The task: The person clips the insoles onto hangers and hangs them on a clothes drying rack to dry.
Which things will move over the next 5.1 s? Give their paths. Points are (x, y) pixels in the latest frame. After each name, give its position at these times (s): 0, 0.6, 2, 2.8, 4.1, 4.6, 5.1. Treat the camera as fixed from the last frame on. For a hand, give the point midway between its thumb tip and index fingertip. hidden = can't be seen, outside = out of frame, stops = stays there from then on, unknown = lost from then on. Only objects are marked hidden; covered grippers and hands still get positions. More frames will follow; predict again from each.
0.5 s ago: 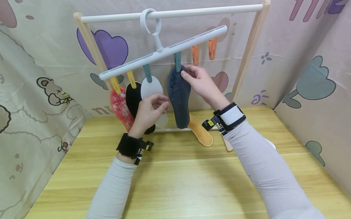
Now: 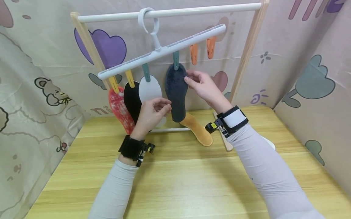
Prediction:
left hand: (172, 105) (181, 110) (189, 120) (187, 128) stops
right hand: (187, 75) (191, 87) (198, 113) (199, 121) (199, 125) (199, 125) (200, 127)

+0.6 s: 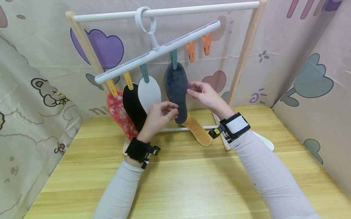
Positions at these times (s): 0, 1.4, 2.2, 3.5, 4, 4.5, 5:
left hand: (180, 110) (187, 120) (185, 128) (185, 128) (185, 128) (186, 128) (189, 131)
right hand: (190, 87) (197, 113) (198, 121) (198, 124) (198, 125) (199, 127) (201, 129)

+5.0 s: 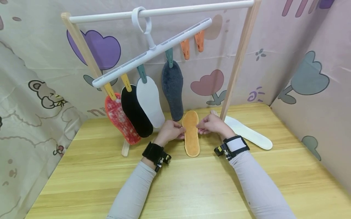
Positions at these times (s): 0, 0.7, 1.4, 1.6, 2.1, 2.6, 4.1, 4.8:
orange fuzzy insole: (191, 133) (193, 134) (192, 131) (192, 130) (191, 127) (190, 124) (191, 118) (190, 113)
left hand: (188, 130) (191, 132) (188, 126) (188, 125) (186, 121) (185, 118) (185, 116) (186, 114)
right hand: (200, 129) (202, 129) (202, 127) (201, 125) (200, 123) (200, 121) (201, 118) (201, 116)

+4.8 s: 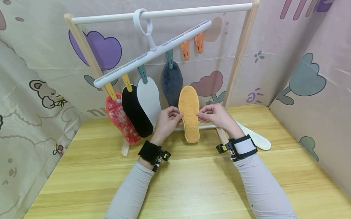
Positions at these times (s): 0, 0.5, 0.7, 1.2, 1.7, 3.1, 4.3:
orange fuzzy insole: (190, 113) (191, 112) (191, 111) (190, 111) (190, 111) (187, 106) (185, 97)
left hand: (185, 115) (186, 115) (187, 114) (187, 113) (186, 113) (183, 108) (181, 99)
right hand: (201, 116) (201, 112) (202, 112) (201, 112) (201, 111) (202, 86) (189, 41)

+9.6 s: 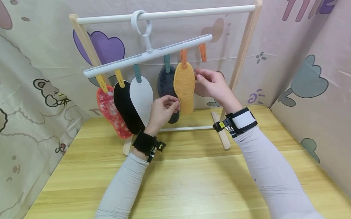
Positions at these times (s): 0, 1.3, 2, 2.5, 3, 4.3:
left hand: (181, 102) (191, 113) (202, 122) (206, 131) (210, 136) (215, 144)
right hand: (200, 72) (208, 98) (212, 114) (209, 123) (215, 124) (245, 126)

